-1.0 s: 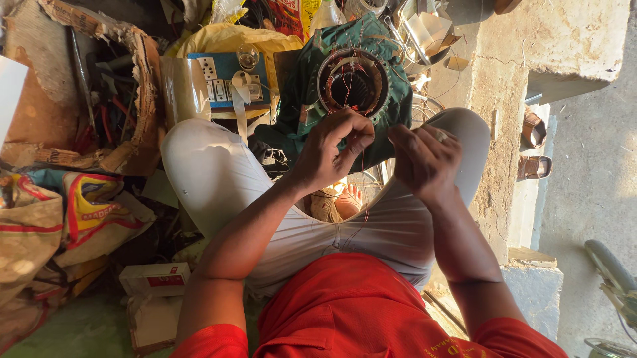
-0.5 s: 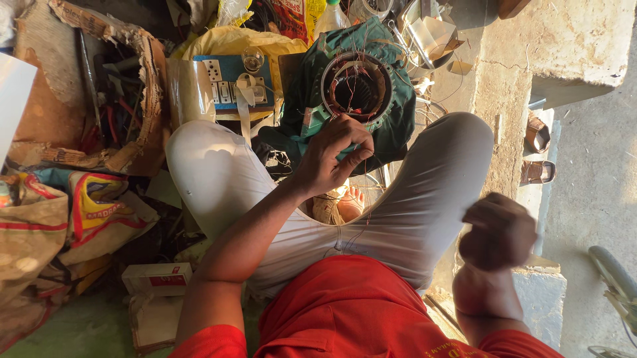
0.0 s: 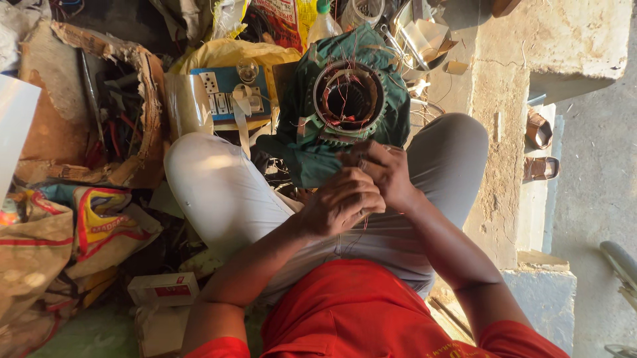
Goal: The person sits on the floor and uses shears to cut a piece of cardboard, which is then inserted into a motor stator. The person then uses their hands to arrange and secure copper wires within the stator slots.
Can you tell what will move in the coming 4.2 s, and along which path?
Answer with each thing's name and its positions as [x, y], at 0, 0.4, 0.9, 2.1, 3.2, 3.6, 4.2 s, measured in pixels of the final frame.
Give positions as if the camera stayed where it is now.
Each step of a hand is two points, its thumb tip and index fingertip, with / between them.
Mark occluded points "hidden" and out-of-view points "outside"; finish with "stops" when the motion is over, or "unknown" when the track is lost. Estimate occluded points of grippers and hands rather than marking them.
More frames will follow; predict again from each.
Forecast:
long thin copper wire: [362, 204] [359, 186] [362, 186] [355, 192] [366, 156] [362, 155] [347, 191]
left hand: [380, 208]/[379, 202] [335, 168]/[350, 155] [305, 149]/[325, 137] [370, 238]/[335, 206] [374, 118]/[378, 117] [371, 116]/[374, 113] [362, 183]/[361, 173]
right hand: [348, 175]/[340, 152] [352, 214]/[363, 222] [405, 152]/[406, 158] [342, 168]/[329, 151] [453, 101]/[429, 118] [630, 101]/[580, 93] [337, 164]/[333, 148]

